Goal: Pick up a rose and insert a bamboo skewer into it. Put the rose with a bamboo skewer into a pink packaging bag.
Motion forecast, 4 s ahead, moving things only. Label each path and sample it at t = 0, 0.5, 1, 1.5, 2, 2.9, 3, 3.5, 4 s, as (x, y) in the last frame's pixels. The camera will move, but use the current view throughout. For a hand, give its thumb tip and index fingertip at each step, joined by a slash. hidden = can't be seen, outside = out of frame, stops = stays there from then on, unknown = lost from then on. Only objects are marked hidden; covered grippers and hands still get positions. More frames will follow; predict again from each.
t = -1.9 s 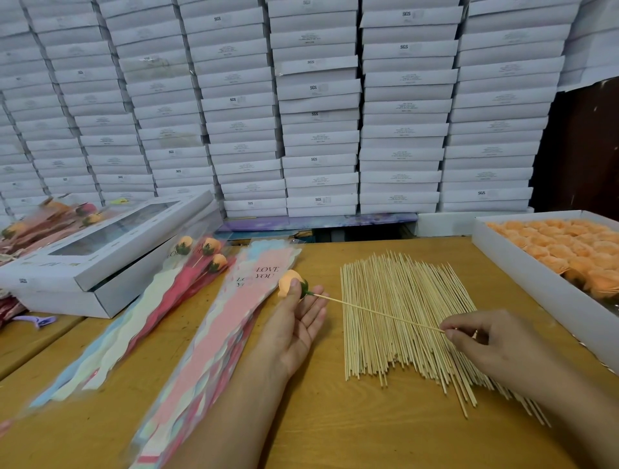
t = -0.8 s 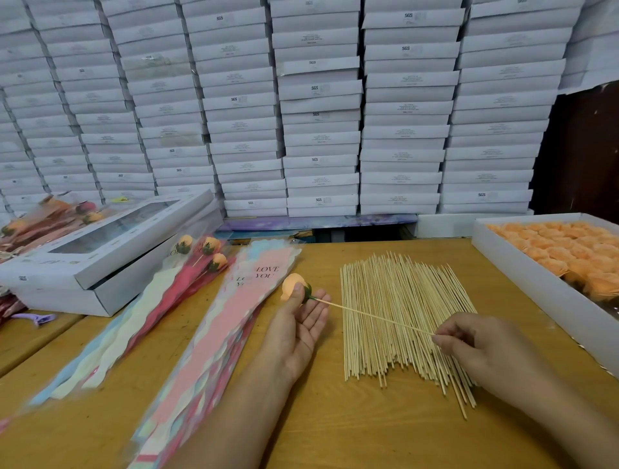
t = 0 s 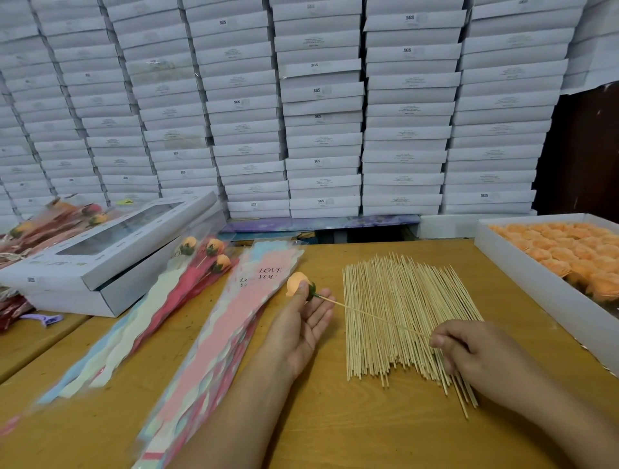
orange rose head: (300, 286) (374, 183) (419, 166) (420, 163) (419, 163) (432, 164) (426, 162) (402, 173) (338, 192)
bamboo skewer: (391, 323) (435, 270) (453, 273) (454, 271) (453, 267) (459, 270) (458, 270) (447, 264) (391, 257)
pink LOVE YOU packaging bag: (220, 338) (220, 338) (238, 307) (245, 302) (340, 355) (347, 393) (350, 390) (413, 405) (425, 434)
left hand: (310, 283)/(317, 285) (272, 297)/(270, 293) (238, 314)/(238, 325) (234, 311)/(231, 319) (350, 397)/(322, 393) (370, 328)/(352, 319) (368, 319)/(359, 321) (404, 347)/(409, 334) (403, 314)/(412, 332)
right hand: (433, 336)/(434, 359) (454, 308)/(441, 305) (457, 305)/(447, 301) (459, 306)/(448, 300) (457, 303)/(447, 297) (459, 303)/(451, 298) (459, 304)/(453, 300) (461, 305)/(446, 301) (440, 316)/(422, 320)

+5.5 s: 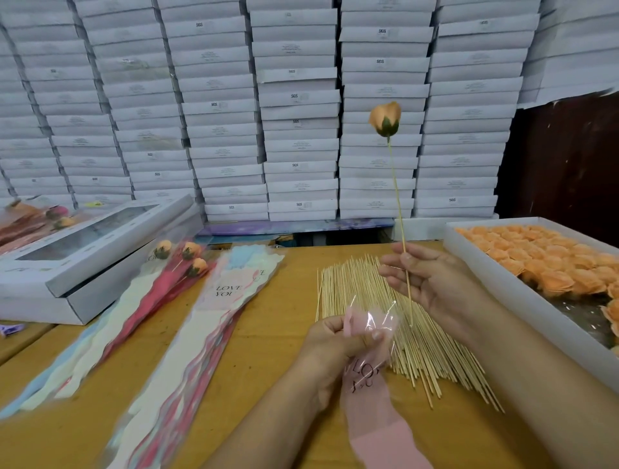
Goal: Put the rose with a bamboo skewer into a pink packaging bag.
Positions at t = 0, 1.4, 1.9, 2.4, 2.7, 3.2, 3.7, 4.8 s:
orange rose head: (386, 119) (401, 166) (388, 185) (422, 235) (406, 256) (382, 278) (380, 315) (366, 371)
bamboo skewer: (402, 232) (396, 265) (388, 293) (400, 345) (391, 365) (395, 386) (387, 415) (355, 450)
pink LOVE YOU packaging bag: (380, 435) (370, 438) (367, 433) (364, 438) (368, 438) (373, 441) (367, 441) (339, 441)
left hand: (387, 340)/(373, 332) (397, 357)/(388, 343) (395, 353)/(388, 331) (400, 367)/(396, 346) (397, 366)/(392, 343) (399, 366)/(392, 344) (391, 341)/(386, 337) (355, 312)/(372, 313)
right hand: (397, 257)/(389, 247) (386, 269)/(380, 271) (377, 291)/(371, 295) (405, 280)/(395, 286) (393, 293)/(384, 298) (379, 298)/(375, 305) (380, 304)/(372, 297) (364, 307)/(354, 290)

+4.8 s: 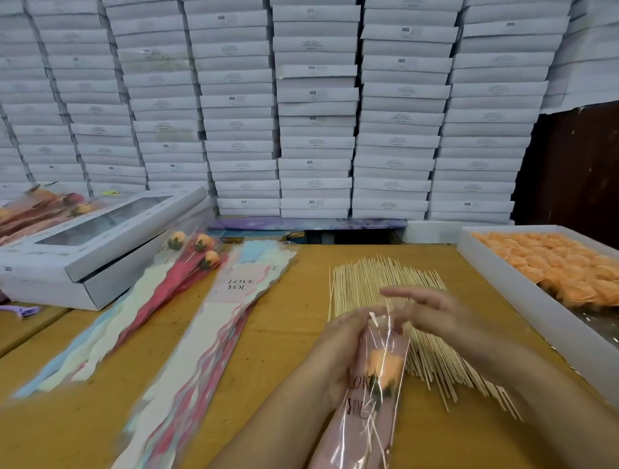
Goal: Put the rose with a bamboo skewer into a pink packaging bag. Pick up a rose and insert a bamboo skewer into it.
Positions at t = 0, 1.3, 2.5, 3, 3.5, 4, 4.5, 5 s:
orange rose head: (384, 371) (431, 253) (212, 206) (195, 239) stops
bamboo skewer: (368, 450) (406, 339) hidden hidden hidden hidden hidden hidden
pink LOVE YOU packaging bag: (356, 440) (391, 349) (162, 284) (160, 298) (154, 311) stops
left hand: (371, 312)/(389, 314) (415, 359)/(404, 354) (169, 299)/(159, 302) (172, 309)/(169, 304) (268, 264)/(262, 253) (377, 339)/(367, 314) unknown
right hand: (384, 307)/(372, 289) (414, 303)/(407, 304) (426, 307)/(413, 296) (424, 313)/(411, 301) (424, 314)/(411, 302) (418, 322)/(404, 313) unknown

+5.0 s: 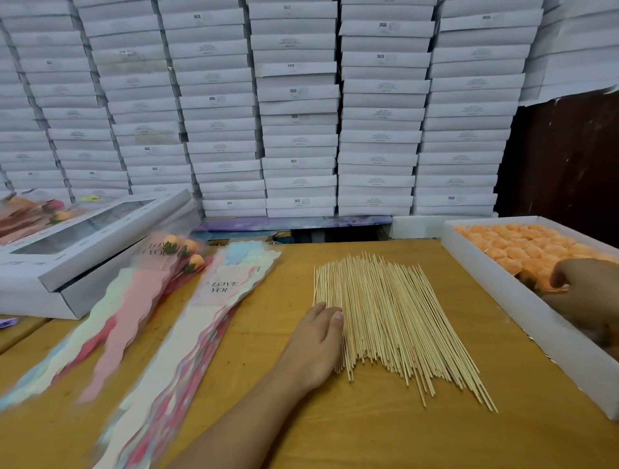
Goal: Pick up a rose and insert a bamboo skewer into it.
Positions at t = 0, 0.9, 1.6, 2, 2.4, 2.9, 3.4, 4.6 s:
orange rose head: hidden (529, 276) (460, 249) (353, 320) (337, 304) (311, 290) (312, 287) (260, 279)

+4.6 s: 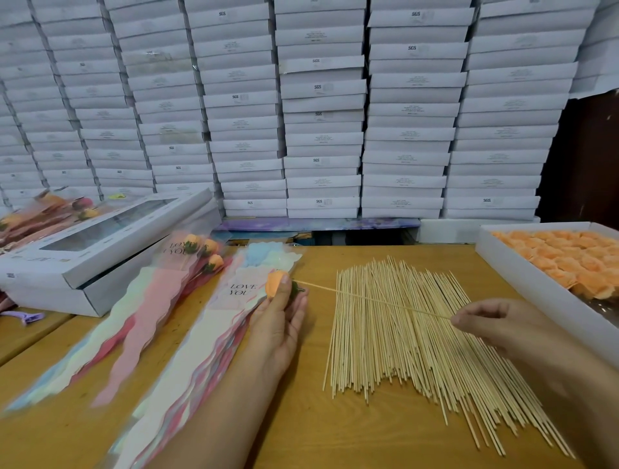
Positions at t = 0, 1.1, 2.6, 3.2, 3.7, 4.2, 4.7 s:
orange rose head: (280, 284) (271, 283) (274, 286) (275, 285) (302, 287) (381, 215) (448, 195)
bamboo skewer: (382, 304) (384, 307) (387, 312) (386, 321) (380, 379) (407, 334) (432, 316)
white LOVE YOU packaging bag: (195, 349) (195, 349) (195, 349) (195, 349) (195, 349) (195, 349) (200, 333)
left hand: (292, 280)/(297, 282) (283, 275)/(291, 282) (287, 281)/(291, 286) (286, 278)/(290, 284) (312, 285)/(321, 292) (311, 283)/(314, 287) (230, 310)/(225, 324)
right hand: (446, 315)/(446, 322) (458, 319)/(458, 325) (446, 323)/(453, 339) (444, 334)/(451, 356) (424, 440)/(399, 421) (404, 371)/(397, 351) (419, 336)/(413, 320)

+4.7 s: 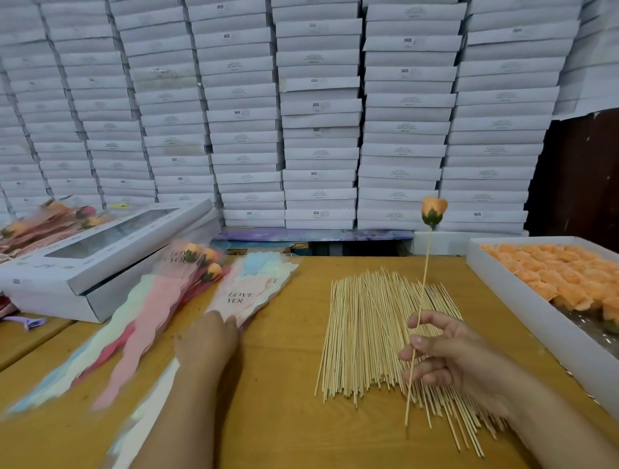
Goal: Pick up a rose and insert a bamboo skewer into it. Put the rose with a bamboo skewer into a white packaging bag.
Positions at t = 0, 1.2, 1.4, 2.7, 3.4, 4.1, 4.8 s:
orange rose head: (433, 211) (425, 207) (417, 202) (388, 203) (384, 204) (469, 116) (439, 169)
bamboo skewer: (419, 324) (417, 320) (414, 320) (407, 328) (398, 331) (431, 237) (403, 285)
white LOVE YOU packaging bag: (198, 338) (215, 335) (282, 361) (381, 445) (344, 435) (339, 443) (339, 442)
left hand: (227, 316)/(222, 330) (221, 288)/(223, 290) (289, 290)/(286, 291) (351, 326)/(362, 340) (359, 338)/(358, 333) (377, 359)/(365, 340) (359, 331)/(368, 341)
right hand: (406, 343)/(401, 327) (405, 342)/(399, 325) (402, 343)/(396, 325) (400, 355)/(387, 336) (390, 358)/(379, 345) (415, 255)/(411, 242) (383, 313)/(380, 309)

